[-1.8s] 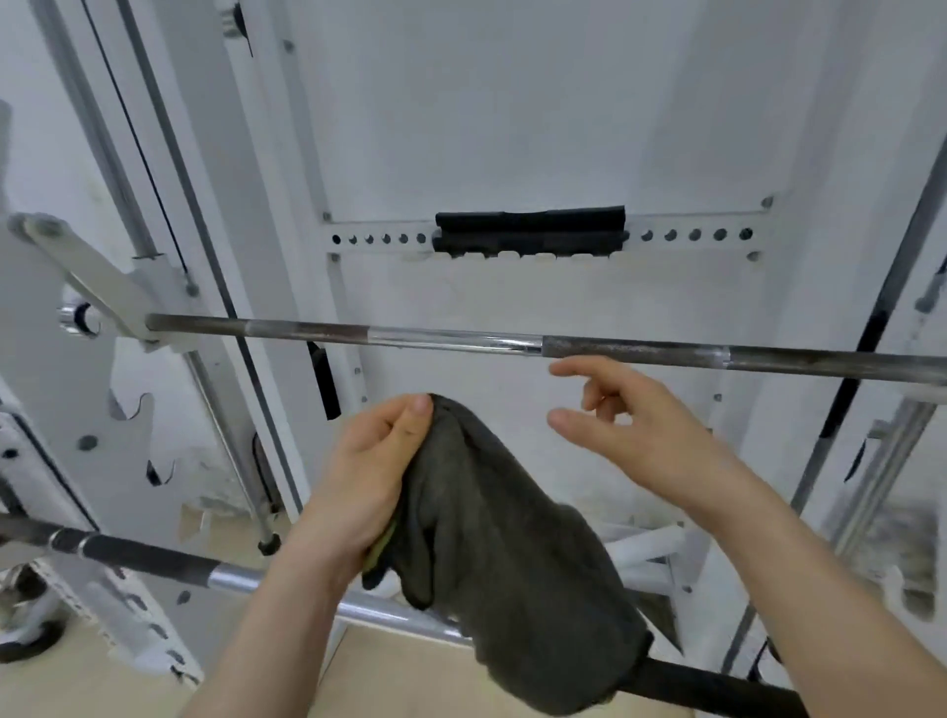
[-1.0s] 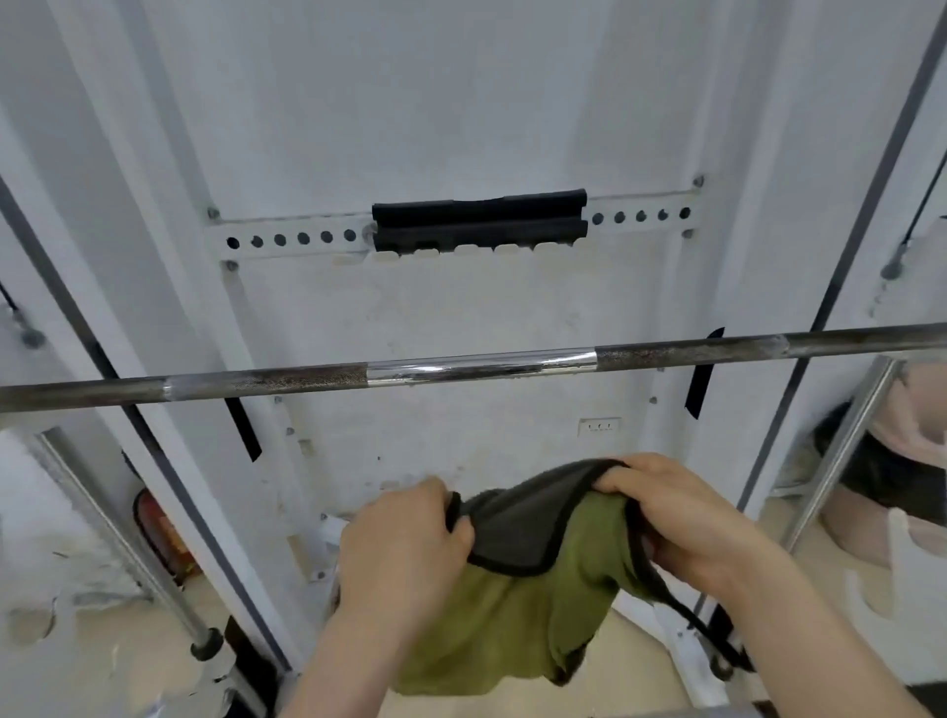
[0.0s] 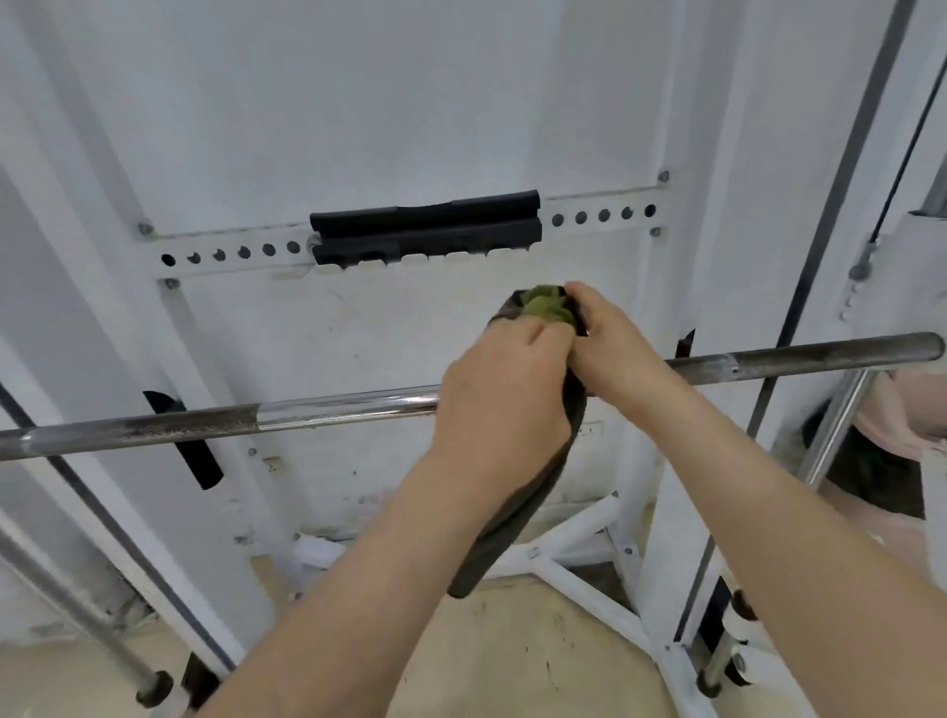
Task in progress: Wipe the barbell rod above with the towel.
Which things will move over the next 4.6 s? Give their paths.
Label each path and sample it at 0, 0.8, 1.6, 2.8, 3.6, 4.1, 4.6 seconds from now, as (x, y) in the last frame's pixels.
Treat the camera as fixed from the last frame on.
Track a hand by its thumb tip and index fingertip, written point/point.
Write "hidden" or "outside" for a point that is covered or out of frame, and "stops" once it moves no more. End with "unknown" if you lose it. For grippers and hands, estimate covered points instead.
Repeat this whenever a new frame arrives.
green and dark gray towel: (550, 318) (376, 545) (209, 552) (268, 498) (449, 506) (722, 465) (773, 479)
left hand: (536, 349)/(549, 307) (378, 420)/(380, 405) (224, 435)/(239, 366) (211, 392)/(209, 438) (216, 398)/(226, 409) (578, 414)/(595, 349) (845, 330)/(813, 307)
right hand: (555, 325)/(556, 284) (580, 344)/(591, 383) (224, 449)/(275, 395) (283, 421)/(300, 410) (435, 408)/(450, 407) (702, 375)/(726, 379) (764, 384)/(766, 375)

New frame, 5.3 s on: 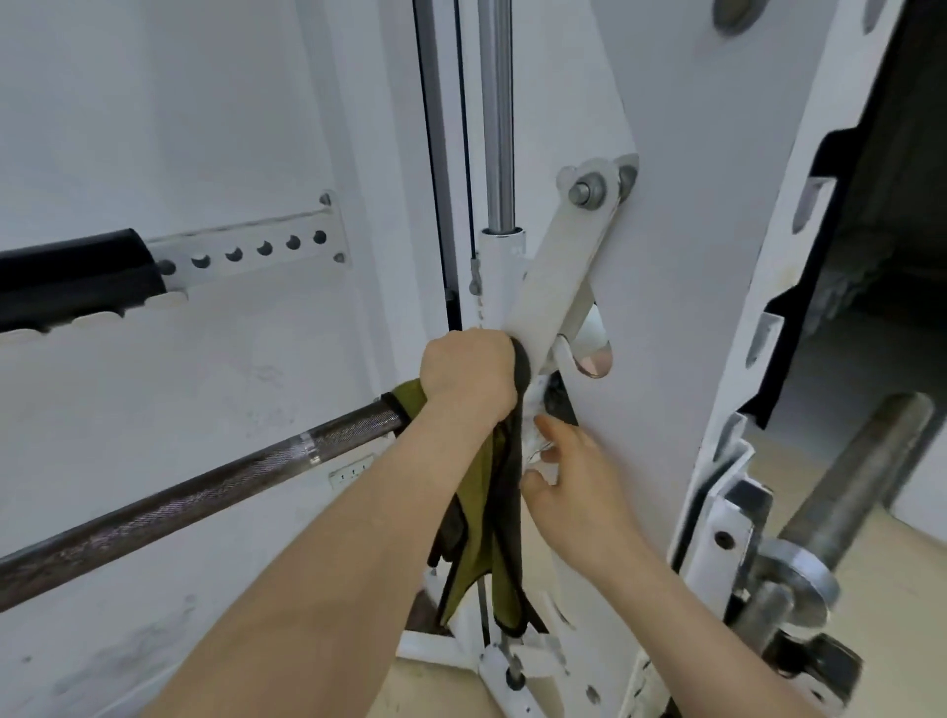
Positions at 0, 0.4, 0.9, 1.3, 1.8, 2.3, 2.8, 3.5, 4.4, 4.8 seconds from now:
green and dark gray towel: (482, 496) (382, 529) (426, 403) (431, 517) outside hidden hidden hidden hidden hidden
left hand: (493, 378)/(490, 377) (347, 423)/(340, 406) (481, 356)/(488, 357) (415, 392)/(421, 383) (37, 546)/(69, 520) outside unknown
right hand: (534, 463)/(531, 405) (435, 454)/(412, 362) (525, 443)/(524, 362) (442, 439)/(445, 366) (105, 610)/(71, 492) unknown

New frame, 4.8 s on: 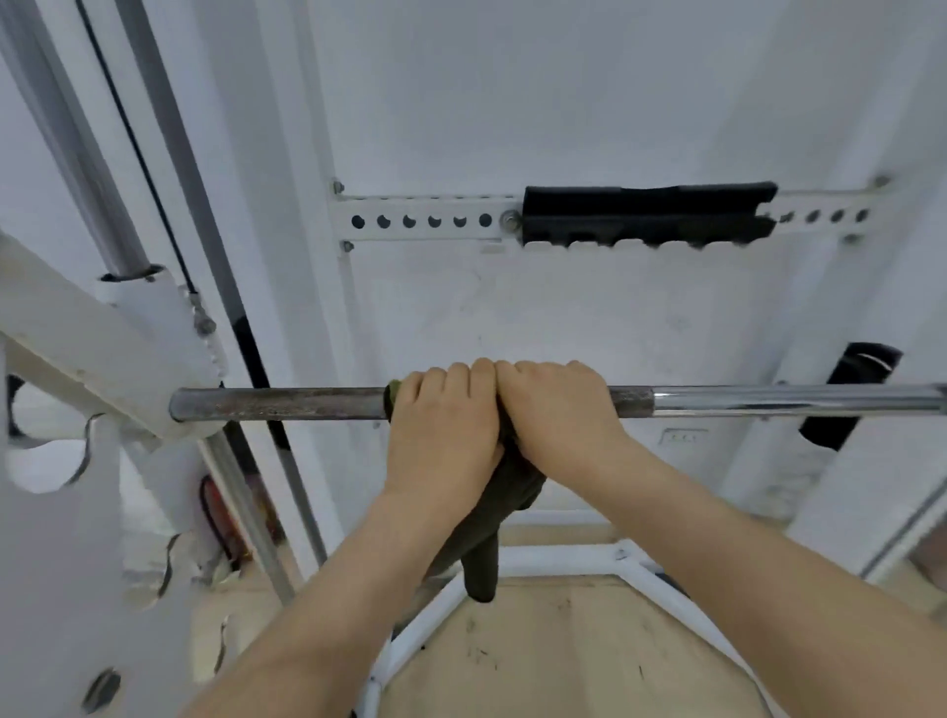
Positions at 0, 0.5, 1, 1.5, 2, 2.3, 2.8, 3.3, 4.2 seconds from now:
green and dark gray towel: (500, 489) (886, 510) (782, 482) outside outside outside outside hidden outside
left hand: (472, 430)/(463, 386) (849, 413)/(845, 371) (743, 435)/(755, 411) outside outside outside unknown
right hand: (517, 408)/(501, 400) (904, 420)/(896, 384) (854, 475)/(858, 389) outside outside outside outside unknown

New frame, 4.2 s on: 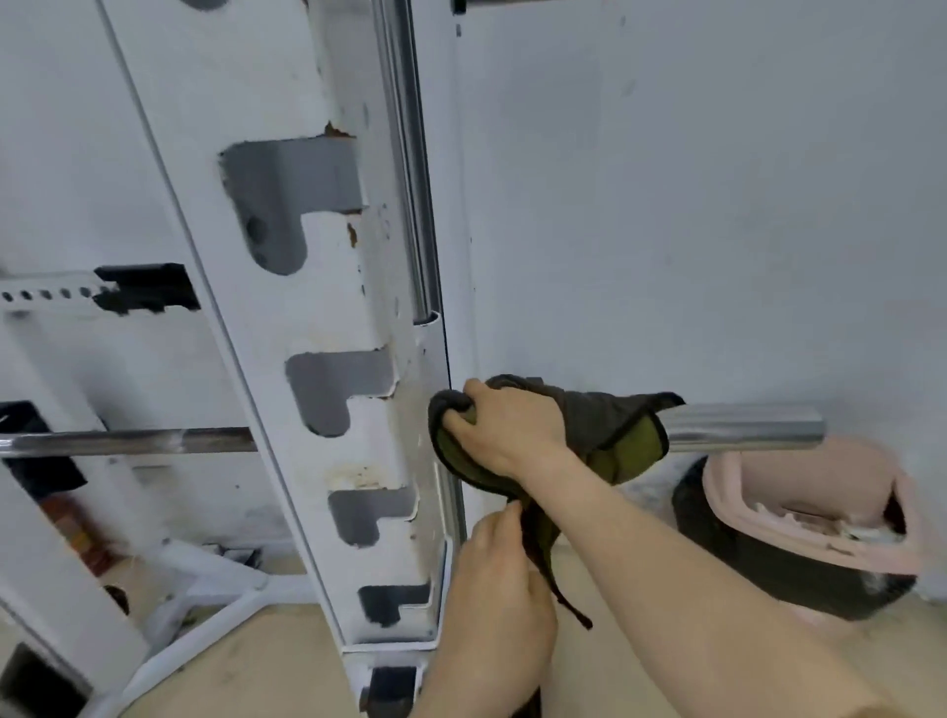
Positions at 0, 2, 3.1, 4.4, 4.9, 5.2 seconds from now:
green and dark gray towel: (584, 437) (624, 548) (611, 468) (561, 470) (691, 494) (606, 445)
left hand: (519, 534)/(526, 480) (617, 419)/(619, 417) (558, 491)/(568, 425) (508, 504)/(489, 432) (547, 396)/(514, 390) (490, 383)/(485, 361)
right hand: (446, 402)/(465, 390) (715, 427)/(709, 418) (624, 441)/(627, 442) (462, 389)/(476, 405) (599, 432)/(591, 379) (487, 438)/(482, 393)

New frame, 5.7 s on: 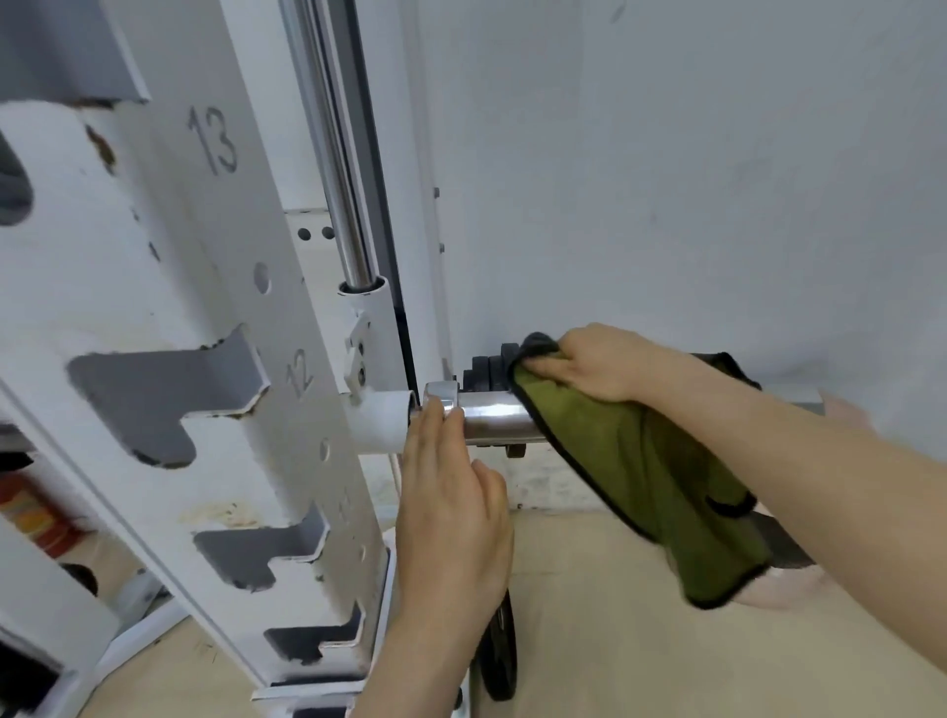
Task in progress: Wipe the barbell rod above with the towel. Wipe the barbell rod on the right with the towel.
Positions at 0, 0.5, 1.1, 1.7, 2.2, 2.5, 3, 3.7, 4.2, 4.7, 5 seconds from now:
green and dark gray towel: (651, 459) (665, 420) (777, 488) (505, 607) (571, 569) (536, 691) hidden hidden outside hidden outside
left hand: (468, 456)/(455, 395) (511, 412)/(487, 379) (635, 404)/(581, 399) (550, 384)/(548, 363) (554, 465)/(535, 359) (400, 590)/(365, 471) unknown
right hand: (515, 363)/(557, 384) (545, 422)/(535, 381) (825, 340)/(786, 356) (570, 414)/(552, 402) (522, 355)/(486, 376) (445, 481)/(404, 476) unknown

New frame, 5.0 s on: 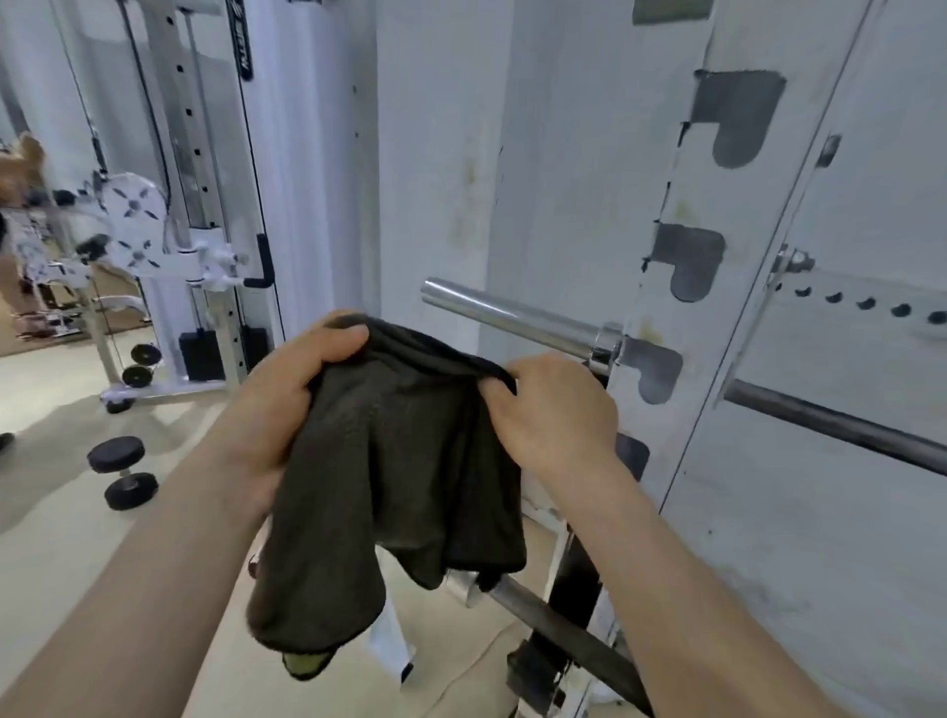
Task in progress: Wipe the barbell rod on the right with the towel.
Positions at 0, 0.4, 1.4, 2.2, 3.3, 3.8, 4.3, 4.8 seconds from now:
green and dark gray towel: (392, 466) (389, 352) (467, 333) (550, 367) (594, 362) (573, 345) (536, 330) (488, 320)
left hand: (370, 344)/(387, 344) (359, 255)/(367, 233) (455, 314)/(468, 287) (545, 350)/(550, 333) (660, 325)/(637, 347) (482, 284)/(479, 293) (484, 290)/(462, 309) (427, 279)/(441, 270)
right hand: (489, 377)/(499, 411) (457, 227)/(439, 222) (514, 333)/(521, 316) (573, 351)/(603, 305) (601, 328)/(612, 354) (615, 315)/(624, 337) (554, 298)/(555, 319) (470, 276)/(468, 292)

